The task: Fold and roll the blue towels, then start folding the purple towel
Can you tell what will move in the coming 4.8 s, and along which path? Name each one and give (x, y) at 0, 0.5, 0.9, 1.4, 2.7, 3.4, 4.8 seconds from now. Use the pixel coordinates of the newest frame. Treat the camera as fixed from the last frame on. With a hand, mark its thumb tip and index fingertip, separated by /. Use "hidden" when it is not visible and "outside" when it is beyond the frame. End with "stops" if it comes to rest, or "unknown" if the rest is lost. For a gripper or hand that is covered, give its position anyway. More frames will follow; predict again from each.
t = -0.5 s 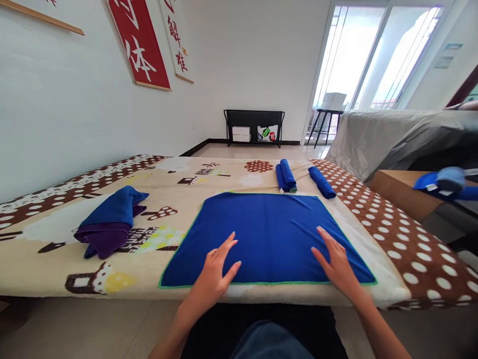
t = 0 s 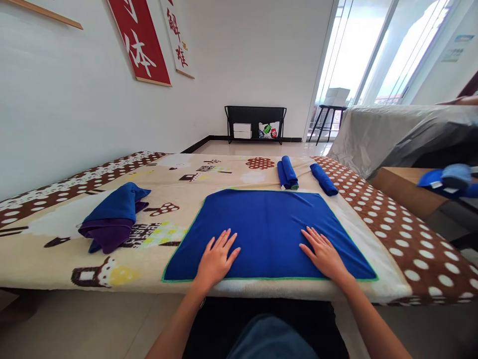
left hand: (237, 249)/(236, 234) (206, 249)/(211, 234) (262, 232)/(264, 219) (228, 219)/(229, 210) (221, 195)/(224, 191) (220, 191)/(218, 190) (263, 198)/(264, 191)
right hand: (303, 247)/(303, 231) (335, 244)/(332, 232) (277, 233)/(276, 220) (307, 218)/(308, 210) (313, 196)/(313, 193) (313, 196)/(314, 193) (264, 198)/(262, 192)

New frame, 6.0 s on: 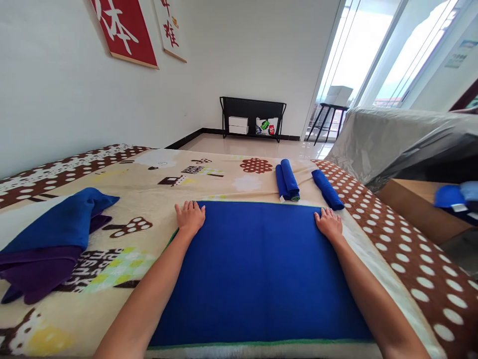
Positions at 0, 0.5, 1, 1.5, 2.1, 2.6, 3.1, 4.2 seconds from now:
left hand: (205, 207)/(201, 201) (253, 240)/(257, 227) (189, 266)/(192, 246) (256, 293)/(264, 268) (160, 306)/(163, 279) (173, 289)/(176, 266) (253, 257)/(254, 238) (262, 222)/(264, 211)
right hand: (315, 213)/(318, 207) (274, 246)/(268, 233) (337, 260)/(332, 244) (265, 296)/(256, 273) (353, 297)/(345, 275) (339, 290)/(338, 267) (259, 270)/(257, 248) (264, 225)/(261, 213)

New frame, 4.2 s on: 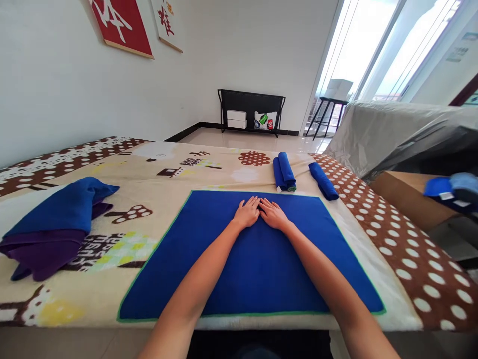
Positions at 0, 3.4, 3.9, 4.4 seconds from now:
left hand: (259, 210)/(261, 199) (264, 192)/(262, 193) (262, 191)/(261, 192) (245, 165)/(243, 167)

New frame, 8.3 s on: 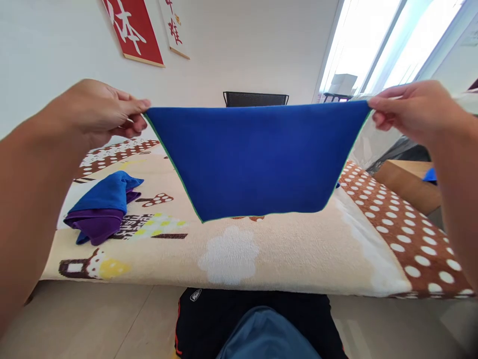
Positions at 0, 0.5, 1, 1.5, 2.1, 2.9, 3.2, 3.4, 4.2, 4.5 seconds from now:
blue towel with green trim: (258, 160) (262, 158) (254, 207) (256, 224) stops
left hand: (151, 97)/(138, 105) (188, 115)/(187, 122) (186, 217)/(184, 225) (183, 257)/(185, 259) (249, 233)/(257, 217) (225, 252)/(231, 234) (254, 254)/(259, 233) (255, 255)/(259, 235) (254, 256)/(258, 235) (225, 256)/(231, 237)
right hand: (362, 106)/(369, 111) (336, 120)/(342, 122) (326, 226)/(325, 228) (332, 260)/(326, 258) (262, 235)/(254, 223) (294, 247)/(282, 234) (262, 253)/(254, 235) (263, 253)/(256, 237) (262, 253)/(255, 237) (296, 254)/(292, 237)

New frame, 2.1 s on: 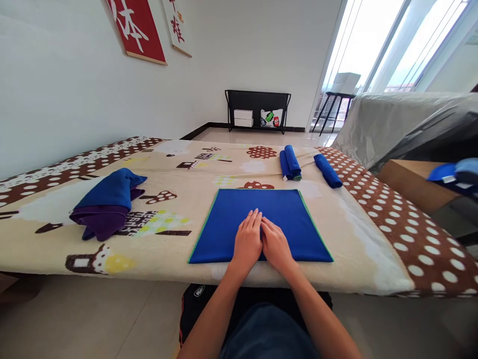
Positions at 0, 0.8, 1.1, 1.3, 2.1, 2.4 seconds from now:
left hand: (253, 230)/(260, 215) (230, 249)/(235, 232) (258, 251)/(263, 231) (259, 253)/(262, 233) (258, 253)/(262, 233) (229, 253)/(235, 234)
right hand: (266, 233)/(258, 221) (297, 245)/(286, 232) (266, 251)/(258, 233) (267, 251)/(260, 235) (266, 251)/(258, 235) (300, 252)/(296, 235)

